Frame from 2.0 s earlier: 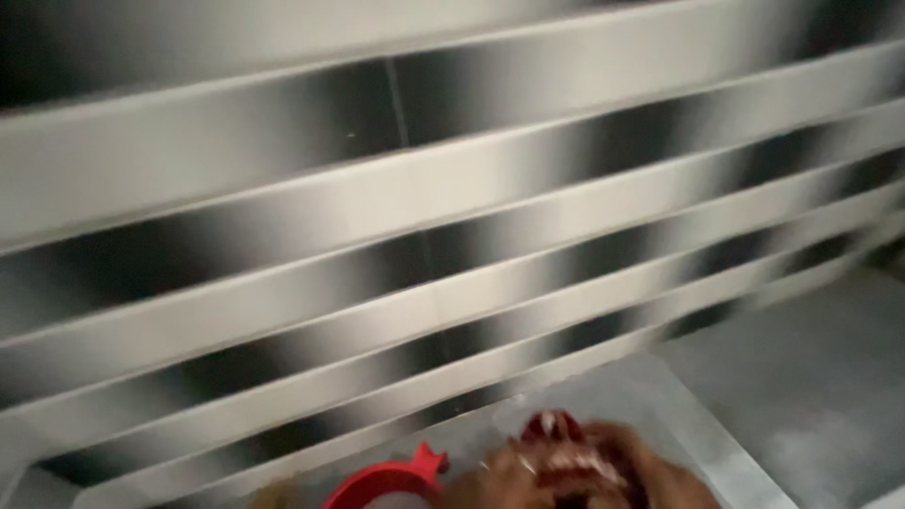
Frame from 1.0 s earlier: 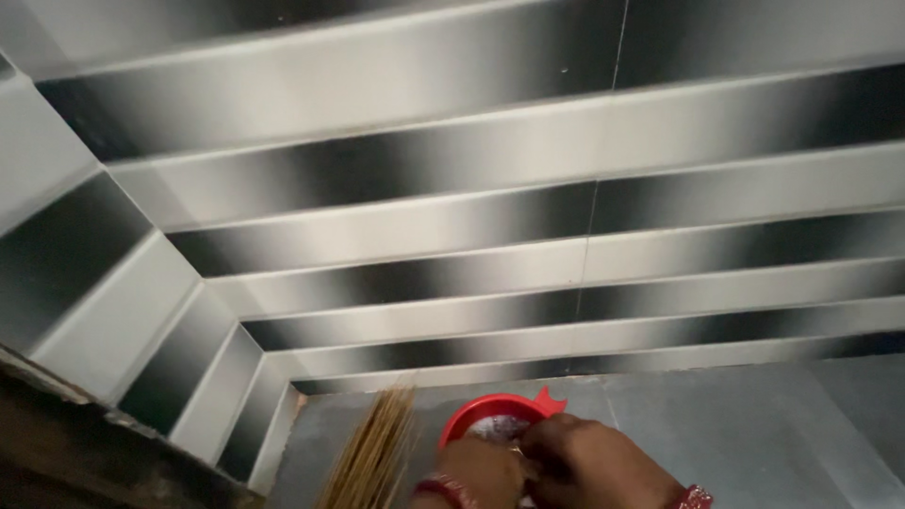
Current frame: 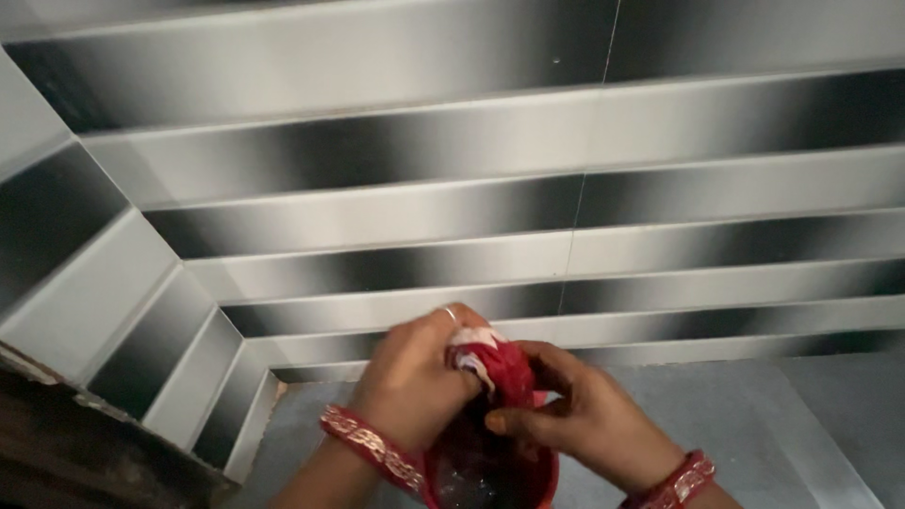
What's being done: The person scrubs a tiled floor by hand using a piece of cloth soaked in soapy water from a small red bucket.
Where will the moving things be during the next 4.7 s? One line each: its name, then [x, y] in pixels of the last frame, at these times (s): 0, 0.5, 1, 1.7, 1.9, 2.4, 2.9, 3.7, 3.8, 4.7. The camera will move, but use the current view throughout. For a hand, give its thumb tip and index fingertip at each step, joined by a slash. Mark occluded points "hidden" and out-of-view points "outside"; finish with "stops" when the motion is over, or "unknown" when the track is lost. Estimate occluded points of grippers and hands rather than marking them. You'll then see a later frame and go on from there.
red patterned cloth: [495, 373] [480, 362] [462, 419] [477, 424] [479, 420] [435, 409] [421, 364] [469, 414] [482, 408] [418, 392]
left hand: [475, 376]/[485, 342] [452, 342]/[457, 305] [405, 381]/[426, 357] [436, 350]/[448, 350] [436, 347]/[443, 339] [406, 360]/[442, 364] [493, 370]/[492, 384] [479, 320]/[466, 325] [495, 329]/[470, 329] [508, 305]/[515, 329]
right hand: [497, 419]/[492, 353] [540, 341]/[489, 373] [513, 372]/[486, 386] [514, 367]/[479, 384] [520, 358]/[484, 376] [446, 404]/[462, 379] [417, 462]/[398, 436] [492, 331]/[512, 305] [493, 340]/[481, 339] [422, 431]/[417, 430]

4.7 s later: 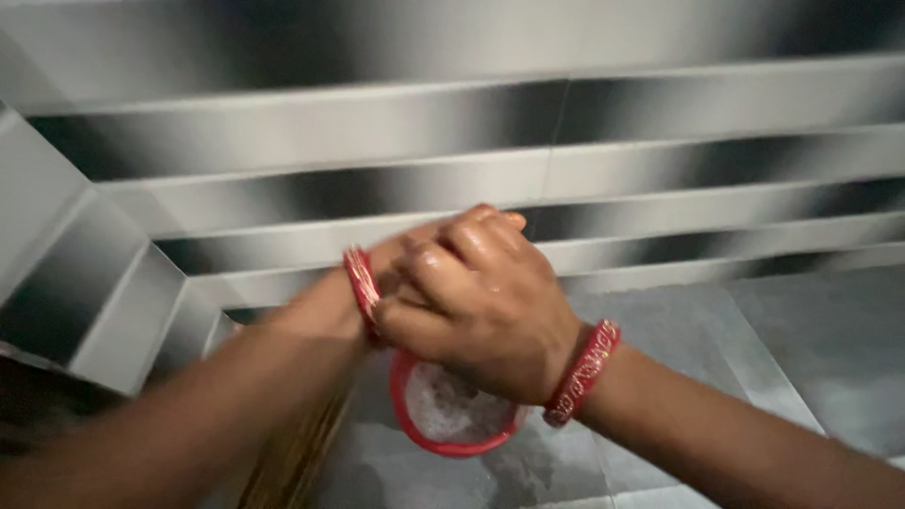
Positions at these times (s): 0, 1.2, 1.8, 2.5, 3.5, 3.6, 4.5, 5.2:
red patterned cloth: [403, 290] [520, 298] [608, 399] [575, 357] [535, 264] [537, 266] [557, 433] [603, 281]
left hand: [498, 210]/[504, 237] [516, 183]/[532, 229] [606, 379]/[585, 341] [544, 391]/[563, 366] [537, 304]/[528, 251] [537, 303]/[531, 251] outside/[549, 497] [581, 289]/[592, 276]
right hand: [407, 321]/[402, 318] [563, 315]/[578, 249] [642, 369]/[633, 356] [598, 388]/[592, 340] [609, 309]/[565, 253] [592, 279]/[565, 243] [603, 493]/[593, 405] [642, 282]/[648, 248]

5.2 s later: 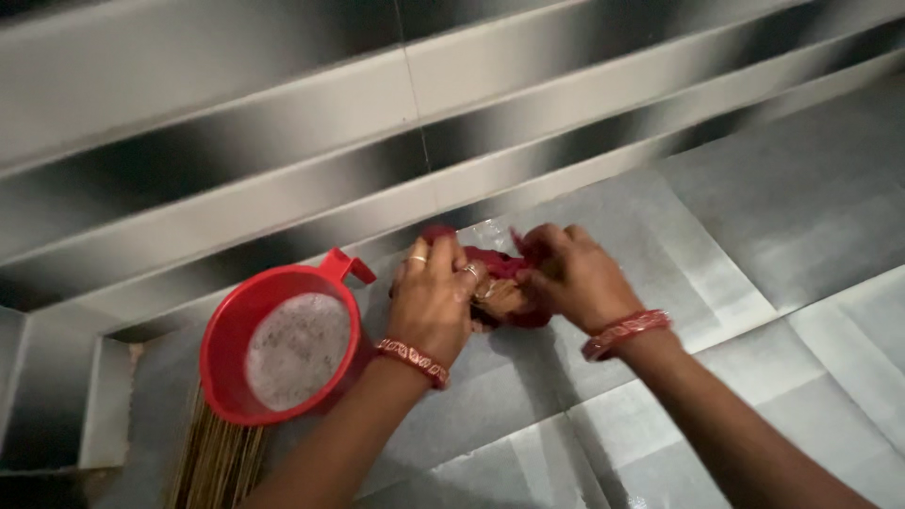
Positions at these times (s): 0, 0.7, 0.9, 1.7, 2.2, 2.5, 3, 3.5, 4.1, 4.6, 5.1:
red patterned cloth: [491, 286] [421, 317] [452, 307] [560, 326] [557, 286] [637, 262] [658, 255] [675, 357] [701, 287] [717, 282] [727, 371]
left hand: [468, 300]/[479, 283] [438, 364]/[425, 315] [470, 345]/[466, 302] [555, 369]/[560, 332] [549, 338]/[564, 297] [655, 311]/[651, 264] [664, 304]/[665, 254] [675, 434]/[696, 370] [692, 333]/[720, 287] [708, 322]/[730, 278] [759, 450]/[738, 397]
right hand: [529, 279]/[531, 242] [445, 356]/[436, 304] [477, 337]/[477, 285] [573, 353]/[566, 313] [563, 330]/[570, 267] [644, 307]/[658, 248] [661, 296]/[675, 237] [690, 427]/[696, 344] [716, 339]/[720, 273] [719, 325]/[737, 266] [745, 446]/[750, 368]

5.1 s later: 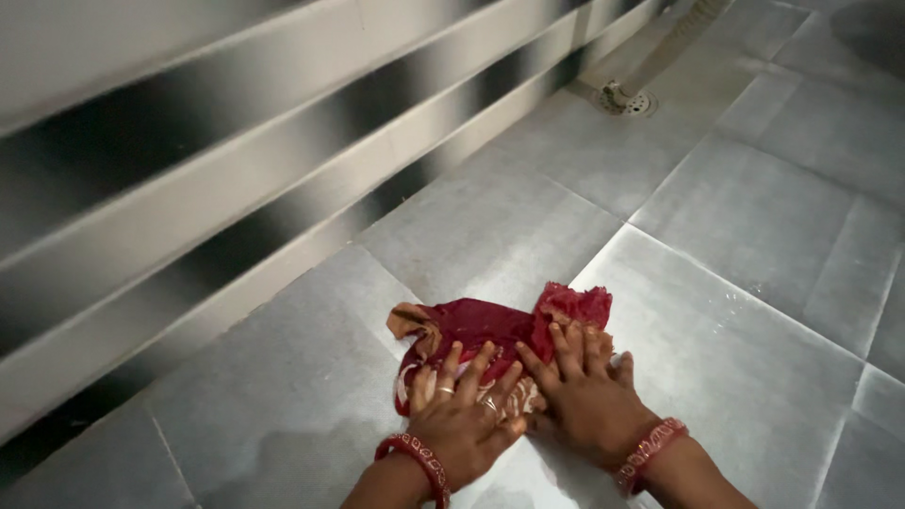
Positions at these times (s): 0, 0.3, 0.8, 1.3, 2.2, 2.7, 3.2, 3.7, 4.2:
red patterned cloth: [498, 353] [514, 330] [523, 273] [526, 280] [555, 251] [564, 229] [455, 273] [455, 221] [520, 237]
left hand: [522, 424]/[515, 375] [539, 380]/[529, 335] [556, 308]/[528, 268] [557, 335]/[535, 286] [568, 303]/[560, 255] [577, 281]/[578, 236] [462, 307]/[470, 285] [469, 274]/[468, 230] [533, 293]/[532, 252]
right hand: [522, 423]/[523, 344] [533, 393]/[538, 317] [537, 317]/[535, 256] [550, 328]/[539, 284] [563, 302]/[573, 241] [567, 284]/[588, 228] [477, 307]/[471, 277] [477, 249]/[476, 200] [548, 287]/[550, 241]

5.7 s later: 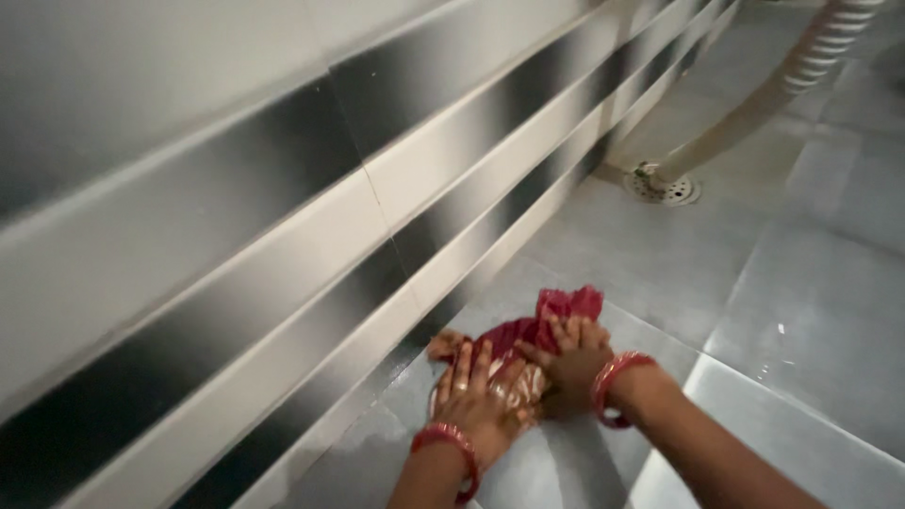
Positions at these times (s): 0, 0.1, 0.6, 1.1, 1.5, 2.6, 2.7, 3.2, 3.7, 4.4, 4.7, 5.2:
red patterned cloth: [512, 361] [509, 379] [501, 396] [510, 331] [509, 352] [466, 410] [462, 403] [461, 442] outside [392, 460] outside outside
left hand: [530, 413]/[516, 357] [523, 446]/[510, 383] [512, 459]/[504, 396] [507, 379]/[509, 324] [527, 405]/[509, 351] [465, 473]/[464, 408] [461, 469]/[457, 405] [469, 505]/[457, 440] outside outside/[380, 456] outside outside
right hand: [529, 419]/[519, 343] [523, 448]/[512, 365] [534, 460]/[504, 379] [523, 383]/[509, 314] [523, 406]/[518, 335] [481, 470]/[470, 382] [480, 467]/[465, 377] [474, 504]/[470, 416] outside/[406, 479] outside/[391, 427] outside outside

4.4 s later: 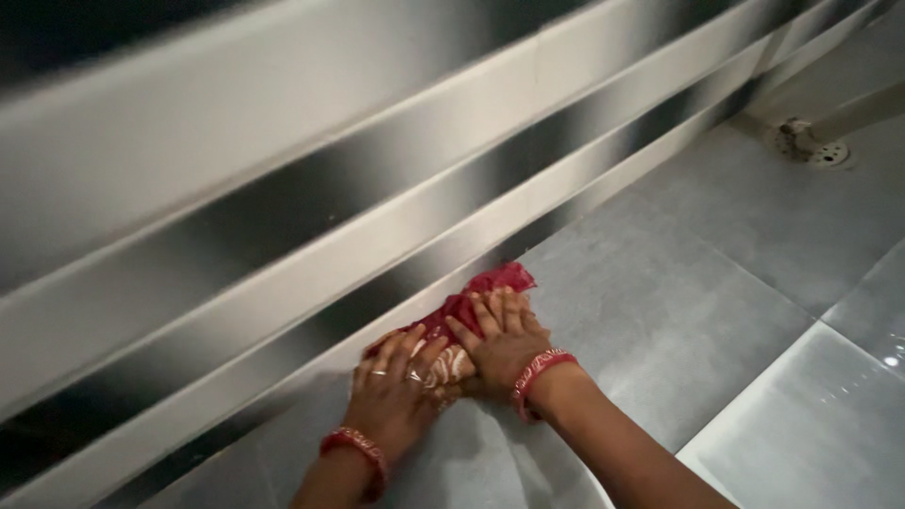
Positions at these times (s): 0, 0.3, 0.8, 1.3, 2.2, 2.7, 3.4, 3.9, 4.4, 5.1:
red patterned cloth: [450, 344] [413, 392] [341, 409] [500, 324] [649, 394] [696, 383] [713, 356] outside outside outside
left hand: [451, 396]/[437, 340] [418, 444]/[410, 401] [353, 467]/[347, 422] [500, 378]/[497, 321] [650, 428]/[665, 379] [679, 428]/[710, 376] [684, 413]/[702, 356] outside outside outside
right hand: [444, 395]/[452, 316] [431, 441]/[420, 386] [372, 470]/[352, 402] [508, 378]/[511, 304] [669, 456]/[673, 370] [704, 430]/[728, 376] [717, 411]/[745, 347] outside outside outside

